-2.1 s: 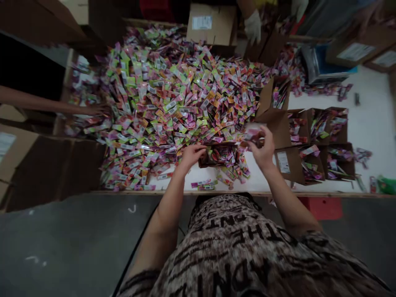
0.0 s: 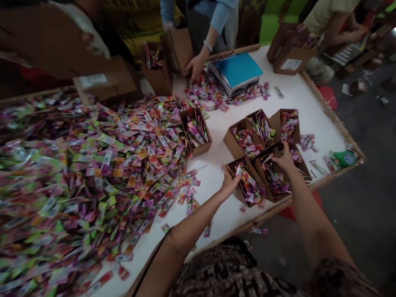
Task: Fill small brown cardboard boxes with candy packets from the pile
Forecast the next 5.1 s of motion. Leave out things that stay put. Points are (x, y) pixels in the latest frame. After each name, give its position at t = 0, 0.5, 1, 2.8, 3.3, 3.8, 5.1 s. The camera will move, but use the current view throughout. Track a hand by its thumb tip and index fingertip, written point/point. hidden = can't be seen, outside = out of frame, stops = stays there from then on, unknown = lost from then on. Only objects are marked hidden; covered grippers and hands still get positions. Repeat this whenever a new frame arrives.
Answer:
small brown cardboard box: hidden (234, 146) (214, 120) stops
small brown cardboard box with label: (272, 175) (267, 157) (262, 139) stops
small brown box of candy: (296, 163) (292, 147) (288, 131) hidden hidden (288, 137) (288, 137)
small brown box of candy: (243, 140) (234, 112) (237, 110) stops
small brown box of candy: (262, 128) (252, 100) stops
small brown cardboard box with label: hidden hidden hidden outside outside hidden (150, 259)

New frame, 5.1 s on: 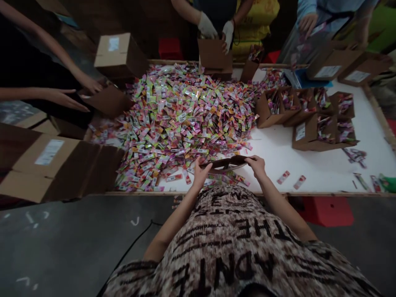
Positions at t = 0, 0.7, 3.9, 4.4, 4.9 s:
small brown cardboard box with label: (226, 163) (227, 171) hidden hidden (212, 156)
bunch of candy packets: hidden hidden (206, 158) (216, 151) (213, 158)
left hand: (212, 164)/(201, 156) (215, 169)/(217, 164) unknown
right hand: (245, 157)/(245, 159) (236, 166)/(236, 154) (218, 159)/(210, 151) (229, 157)/(225, 147) (219, 159)/(215, 159)

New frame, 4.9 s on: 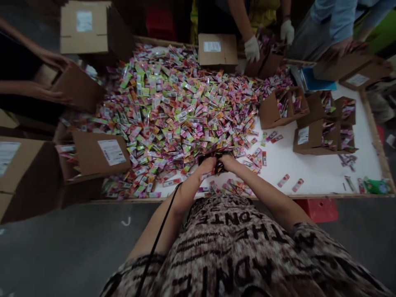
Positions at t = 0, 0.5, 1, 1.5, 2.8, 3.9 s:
small brown cardboard box with label: (215, 161) (214, 163) (236, 165) (300, 138) (286, 138) (286, 138)
labelled brown box of candy: (96, 154) (96, 154) (96, 154) (96, 154) (107, 151) (135, 149)
bunch of candy packets: (217, 163) (214, 161) (242, 166) (304, 137) hidden hidden
left hand: (217, 165)/(216, 163) (184, 150)/(184, 152) (218, 155)/(219, 156) (250, 177)/(248, 176) (96, 167)/(78, 172) (116, 154)/(127, 147)
right hand: (222, 164)/(218, 164) (223, 164)/(220, 153) (248, 177)/(242, 171) (293, 142)/(294, 137) (224, 182)/(220, 180) (145, 168)/(150, 138)

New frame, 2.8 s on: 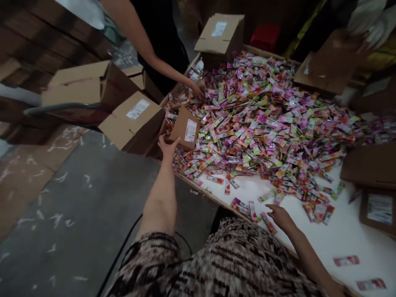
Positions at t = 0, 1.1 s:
labelled brown box of candy: (183, 128) (203, 136)
left hand: (179, 139)/(169, 137) (202, 137)/(208, 135)
right hand: (269, 213)/(264, 207) (219, 162)/(234, 138)

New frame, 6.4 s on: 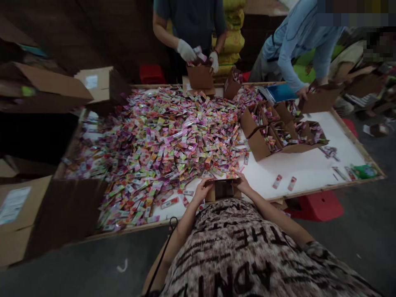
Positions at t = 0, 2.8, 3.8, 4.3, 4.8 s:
small brown cardboard box with label: (223, 189) hidden (218, 173) (217, 170) (223, 173)
bunch of candy packets: hidden (208, 167) (218, 169) (217, 168) (225, 170)
left hand: (212, 185)/(213, 179) (214, 180)/(203, 168) unknown
right hand: (229, 183)/(230, 174) (217, 170)/(214, 170) (222, 176)/(219, 174) (217, 178)/(218, 173) (225, 184)/(222, 173)

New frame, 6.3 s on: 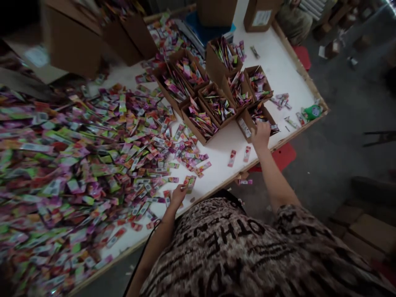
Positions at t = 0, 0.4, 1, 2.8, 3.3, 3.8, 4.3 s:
pair of red candy packets: (239, 156) (225, 157) (199, 159) hidden hidden hidden hidden
left hand: (187, 188)/(186, 186) (184, 197)/(180, 191) (182, 200)/(182, 195) outside unknown

